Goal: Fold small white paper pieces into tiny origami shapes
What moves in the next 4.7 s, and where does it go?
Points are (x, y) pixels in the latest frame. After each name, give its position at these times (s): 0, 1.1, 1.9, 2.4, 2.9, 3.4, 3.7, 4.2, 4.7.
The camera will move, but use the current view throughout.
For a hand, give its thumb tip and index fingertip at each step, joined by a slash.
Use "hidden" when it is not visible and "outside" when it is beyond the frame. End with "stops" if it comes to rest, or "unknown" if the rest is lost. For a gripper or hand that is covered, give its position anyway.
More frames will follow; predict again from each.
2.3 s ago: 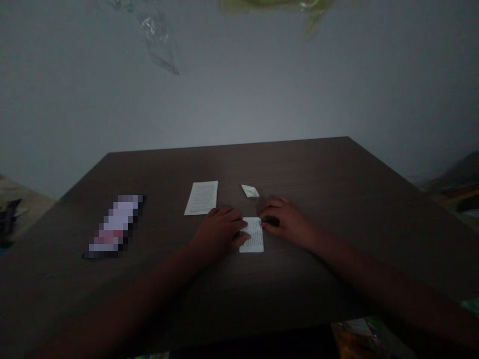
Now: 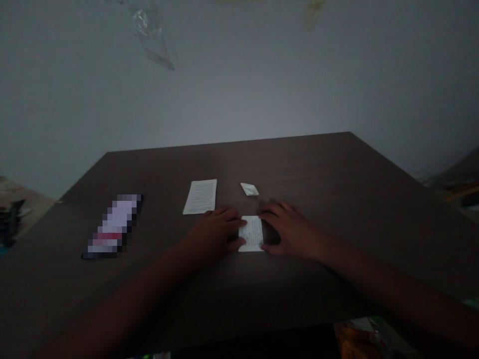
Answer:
small folded white printed paper: (251, 233) (253, 234) (255, 234) (257, 235) (258, 235) (261, 236) (263, 237) (259, 236) (255, 234)
left hand: (238, 239)/(245, 227) (251, 244)/(248, 225) (253, 243)/(257, 226) (251, 244)/(260, 227) (254, 244)/(259, 227) (256, 246)/(260, 228) (257, 248)/(261, 229) (256, 245)/(258, 227) (252, 246)/(258, 226)
right hand: (262, 247)/(254, 221) (261, 217)/(261, 212) (264, 230)/(255, 217) (263, 215)/(262, 207) (264, 217)/(262, 209) (266, 224)/(262, 214) (267, 218)/(266, 211) (265, 223)/(264, 213) (267, 247)/(259, 227)

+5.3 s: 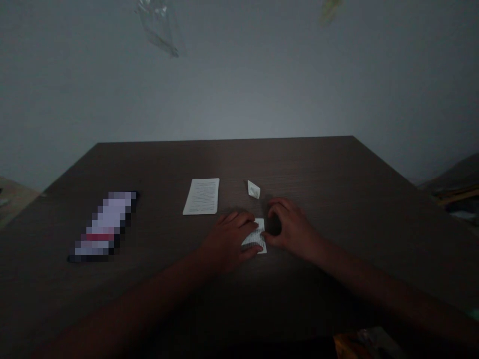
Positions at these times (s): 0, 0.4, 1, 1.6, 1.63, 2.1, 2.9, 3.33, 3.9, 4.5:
small folded white printed paper: (255, 236) (256, 239) (258, 240) (257, 238) (258, 238) (256, 237) (255, 237) (256, 235) (262, 224) (260, 220)
left hand: (256, 247)/(258, 230) (258, 251)/(258, 227) (254, 243)/(263, 222) (253, 241)/(260, 223) (253, 241)/(260, 223) (252, 243)/(261, 223) (252, 242)/(255, 215) (251, 242)/(252, 214) (250, 238)/(258, 223) (248, 235)/(255, 232)
right hand: (263, 233)/(264, 220) (266, 226)/(263, 225) (264, 223)/(261, 227) (266, 241)/(266, 247) (266, 243)/(267, 249) (269, 260)/(272, 271) (262, 230)/(262, 225) (264, 227)/(263, 227) (272, 214)/(263, 213) (271, 223)/(257, 220)

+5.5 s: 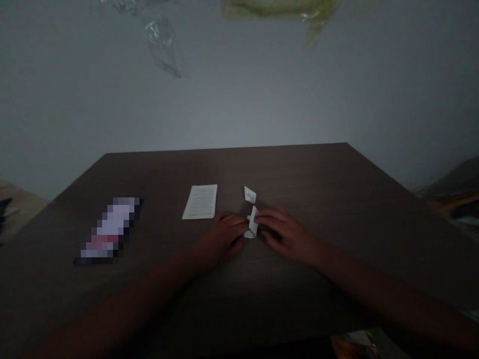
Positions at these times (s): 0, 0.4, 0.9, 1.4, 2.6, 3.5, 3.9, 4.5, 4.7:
left hand: (237, 239)/(252, 235) (240, 239)/(254, 232) (239, 234)/(248, 229) (242, 236)/(250, 237) (239, 234)/(249, 229) (242, 230)/(247, 230) (239, 232)/(247, 226) stops
right hand: (262, 231)/(248, 225) (263, 231)/(249, 229) (258, 232)/(248, 232) (259, 238)/(246, 232) (256, 245)/(243, 234) (256, 243)/(242, 235) (255, 244)/(242, 236) (256, 239)/(247, 241) (260, 240)/(249, 243)

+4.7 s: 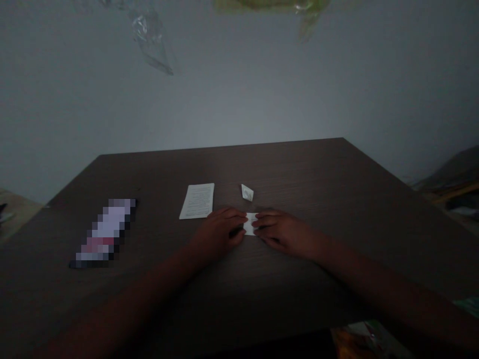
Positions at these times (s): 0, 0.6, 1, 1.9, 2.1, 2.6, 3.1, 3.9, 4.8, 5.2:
right hand: (259, 238)/(248, 242) (258, 238)/(255, 243) (256, 232)/(251, 236) (256, 237)/(255, 239) (256, 237)/(256, 238) (258, 239)/(254, 235) (261, 218)/(262, 218) (263, 218)/(265, 214) (261, 221)/(265, 216) (260, 226)/(259, 219)

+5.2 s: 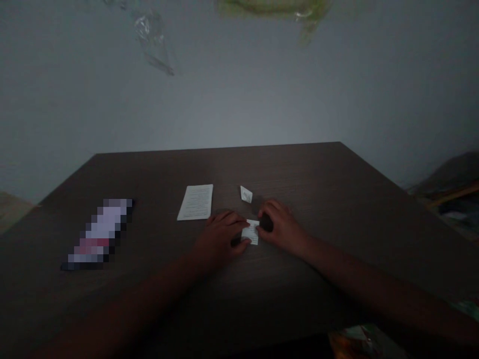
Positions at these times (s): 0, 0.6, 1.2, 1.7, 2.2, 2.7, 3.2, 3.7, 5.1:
left hand: (243, 239)/(250, 229) (243, 240)/(251, 230) (243, 240)/(251, 230) (243, 240)/(250, 229) (243, 240)/(250, 230) (244, 241)/(251, 229) (242, 236)/(248, 227) (244, 229)/(239, 228) (240, 240)/(250, 235)
right hand: (258, 228)/(257, 221) (259, 226)/(259, 219) (257, 242)/(258, 232) (260, 221)/(264, 217) (259, 233)/(260, 225) (260, 218)/(260, 217) (255, 234)/(250, 227) (249, 236)/(239, 225) (255, 228)/(250, 232)

